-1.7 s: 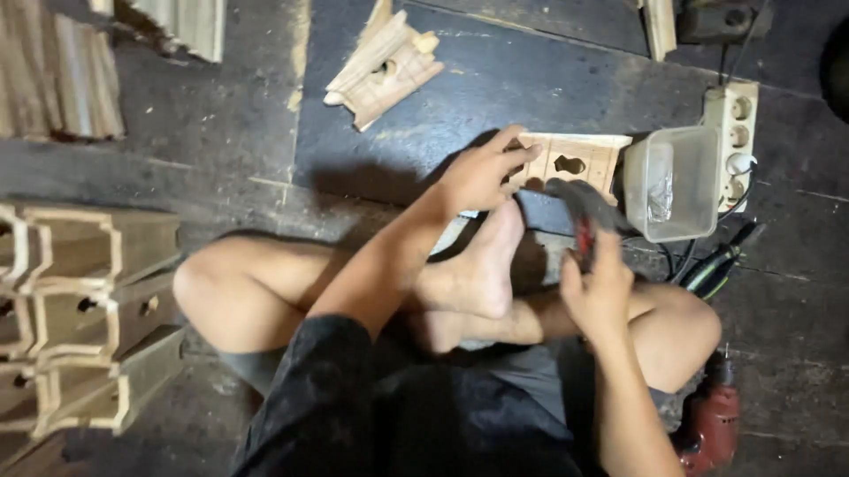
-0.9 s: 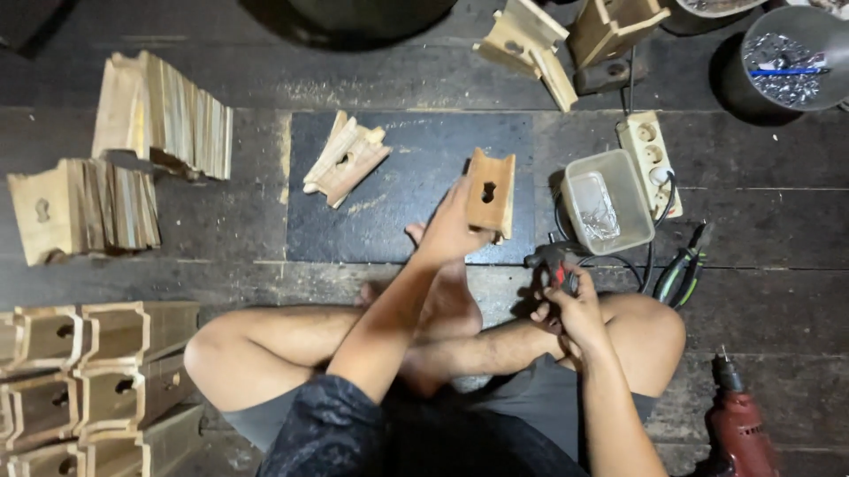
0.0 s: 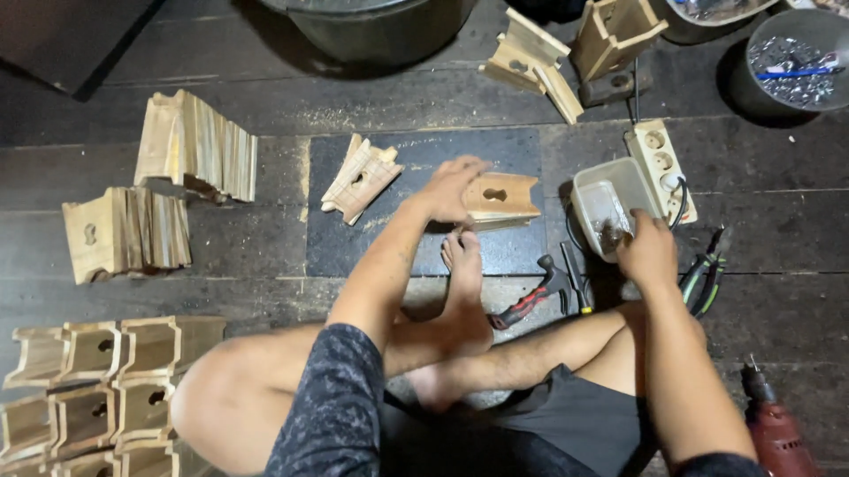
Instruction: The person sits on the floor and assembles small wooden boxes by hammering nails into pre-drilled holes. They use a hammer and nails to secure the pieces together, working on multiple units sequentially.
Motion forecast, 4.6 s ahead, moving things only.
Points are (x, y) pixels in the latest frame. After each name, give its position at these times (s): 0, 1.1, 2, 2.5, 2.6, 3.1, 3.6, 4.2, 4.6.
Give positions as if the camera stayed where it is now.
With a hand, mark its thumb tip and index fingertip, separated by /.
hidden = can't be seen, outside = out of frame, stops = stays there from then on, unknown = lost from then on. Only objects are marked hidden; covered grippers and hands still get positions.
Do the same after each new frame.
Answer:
wooden box with keyhole cutout: (499, 199) (505, 213) (508, 217) (509, 210) (508, 206) (511, 203) stops
left hand: (477, 228)/(488, 168) (492, 181)/(487, 175) (496, 181)/(489, 183) stops
right hand: (625, 236)/(634, 214) (637, 213)/(643, 214) (643, 215)/(649, 214) (514, 219)/(519, 211) (490, 223)/(490, 214) (488, 220)/(488, 215) (489, 221)/(489, 216) (488, 223)/(492, 202) (485, 223)/(491, 201)

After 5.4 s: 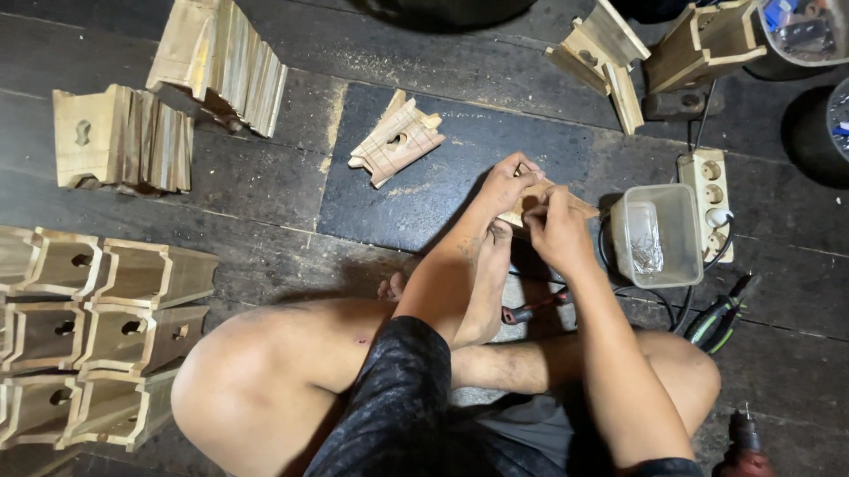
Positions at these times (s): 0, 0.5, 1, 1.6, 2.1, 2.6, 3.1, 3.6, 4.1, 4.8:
claw hammer with red and black handle: (537, 307) (537, 307) (537, 307) (537, 307) (561, 296) (607, 259) (564, 249) (567, 257) (554, 255) (594, 251)
right hand: (531, 219)/(545, 204) (529, 222)/(542, 207) (525, 220)/(544, 198) (528, 222)/(529, 222) (530, 312)/(564, 296) (584, 279)/(625, 248) (545, 272)/(579, 229) (546, 273)/(571, 250) (550, 269)/(572, 249) (562, 271)/(610, 244)

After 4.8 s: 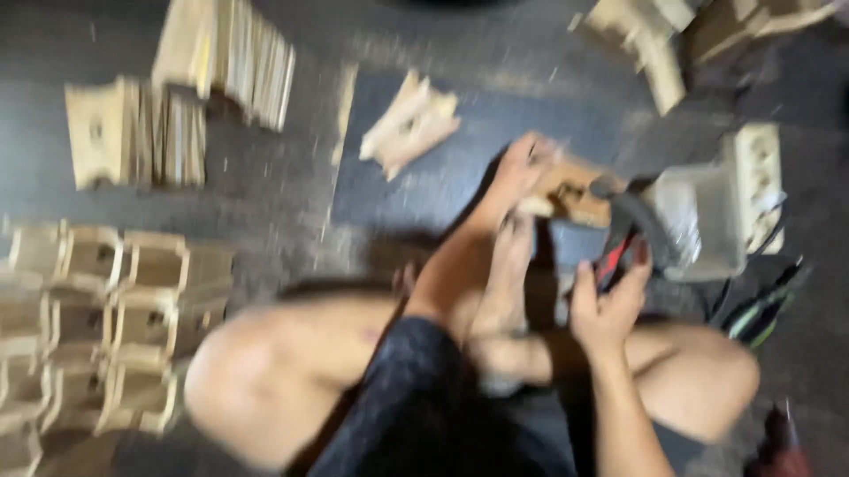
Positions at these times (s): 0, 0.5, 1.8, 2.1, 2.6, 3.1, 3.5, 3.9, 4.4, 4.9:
wooden box with keyhole cutout: (570, 191) (576, 186) (572, 186) (574, 192) (565, 181) (559, 186) (548, 190) (550, 194) stops
claw hammer with red and black handle: (621, 249) (621, 255) (610, 244) (571, 243) (580, 255) (599, 274) (568, 283) stops
left hand: (555, 159)/(547, 151) (561, 154)/(552, 149) (557, 152)/(550, 147) (560, 159)/(550, 155) (548, 153)/(544, 134) (538, 195)/(526, 141) (535, 209)/(511, 160) (542, 211)/(516, 171) (543, 223)/(530, 184) (546, 217)/(526, 184)
right hand: (585, 267)/(639, 240) (588, 265)/(625, 251) (576, 263)/(629, 236) (551, 266)/(577, 220) (566, 287)/(591, 242) (587, 292)/(607, 267) (680, 239)/(689, 221) (662, 242)/(657, 234) (682, 237)/(686, 222) (571, 225)/(573, 209)

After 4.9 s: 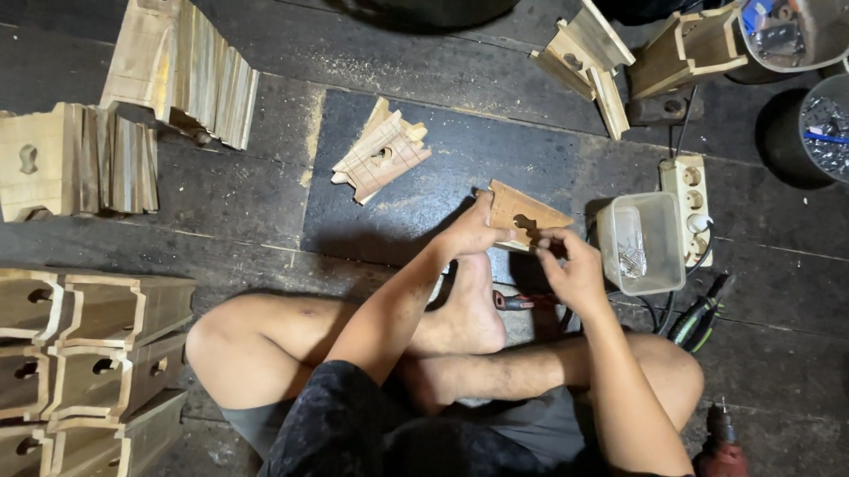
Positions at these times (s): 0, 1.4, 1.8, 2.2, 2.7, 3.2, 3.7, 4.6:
wooden box with keyhole cutout: (525, 220) (521, 223) (514, 215) (516, 212) (519, 210) (517, 209) (518, 209) (510, 209)
claw hammer with red and black handle: (527, 301) (533, 299) (583, 307) (577, 270) (554, 263) (568, 272) (574, 272) (560, 276)
left hand: (518, 240)/(497, 207) (520, 237)/(502, 211) (513, 226)/(494, 204) (517, 219)/(496, 204) stops
right hand: (541, 248)/(542, 233) (516, 294)/(561, 293) (556, 323)/(593, 303) (559, 290)/(597, 252) (537, 283)/(561, 242) (547, 279)/(569, 261) (555, 287)/(574, 280) (542, 291)/(560, 284)

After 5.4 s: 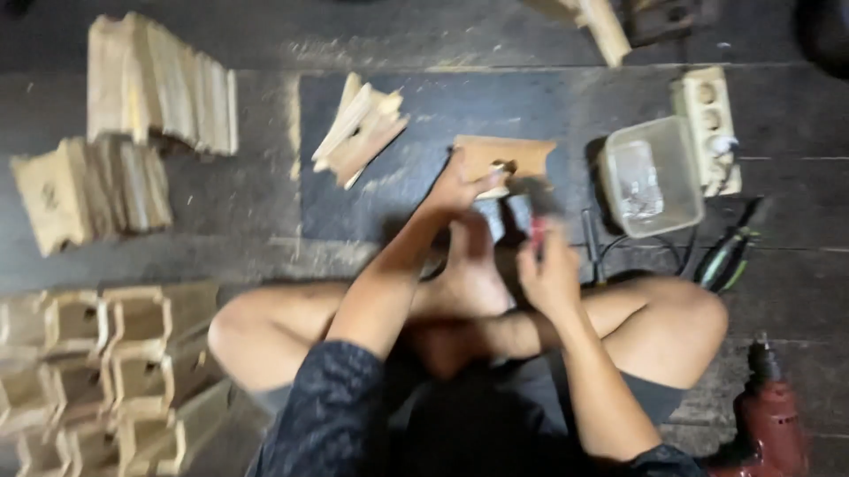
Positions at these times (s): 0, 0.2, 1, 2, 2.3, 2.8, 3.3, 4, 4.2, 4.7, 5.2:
wooden box with keyhole cutout: (503, 164) (501, 167) (493, 164) (511, 134) (488, 129) (458, 126) (458, 169) (463, 167) (469, 166) (464, 163) (457, 155)
claw hammer with red and black handle: (537, 225) (551, 227) (530, 212) (535, 264) stops
left hand: (512, 177)/(490, 153) (501, 185)/(468, 146) (472, 188)/(464, 146) (528, 173)/(529, 109) (479, 156)/(503, 84) (466, 156)/(478, 124) (470, 202)/(471, 180) (480, 205)/(467, 191) (480, 207)/(471, 189) (466, 202)/(458, 177) (452, 201)/(432, 172)
right hand: (523, 245)/(533, 235) (533, 246)/(547, 239) (515, 237)/(532, 200) (639, 196)/(649, 179) (624, 203)/(619, 199) (648, 196)/(654, 171) (590, 203)/(592, 178) (506, 203)/(506, 198) (506, 204)/(506, 201) (507, 212)/(509, 210) (554, 220)/(561, 209)

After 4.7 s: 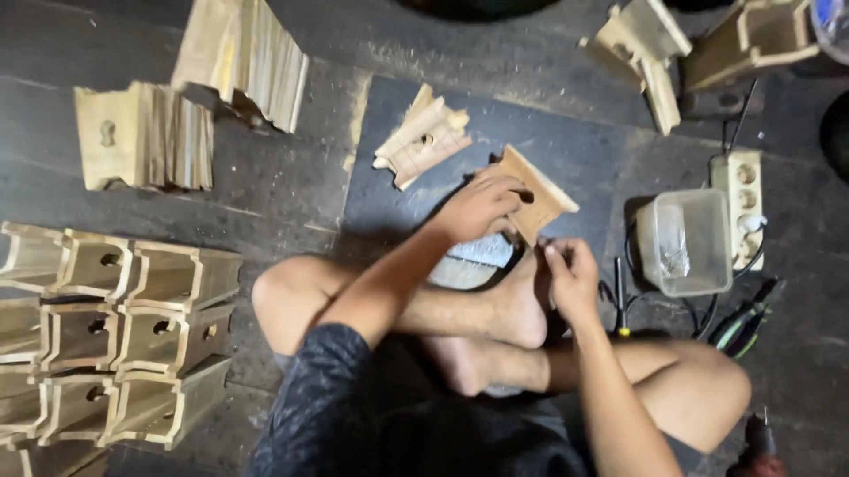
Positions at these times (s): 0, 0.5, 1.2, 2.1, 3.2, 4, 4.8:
wooden box with keyhole cutout: (527, 195) (519, 186) (511, 214) (514, 219) (508, 222) (520, 224) (522, 223)
claw hammer with red and black handle: (569, 304) (569, 304) (569, 304) (569, 304) (569, 304) (617, 291) (557, 243)
left hand: (521, 232)/(518, 206) (502, 228)/(492, 197) (482, 190)/(491, 179) (500, 182)/(502, 182) (497, 190)/(498, 190) (493, 193)/(494, 191) (496, 196)/(495, 183)
right hand: (552, 249)/(555, 248) (601, 265)/(610, 257) (518, 212)/(520, 198) (522, 190)/(543, 169) (501, 203)/(522, 180) (617, 300)/(643, 293) (546, 259)/(570, 249)

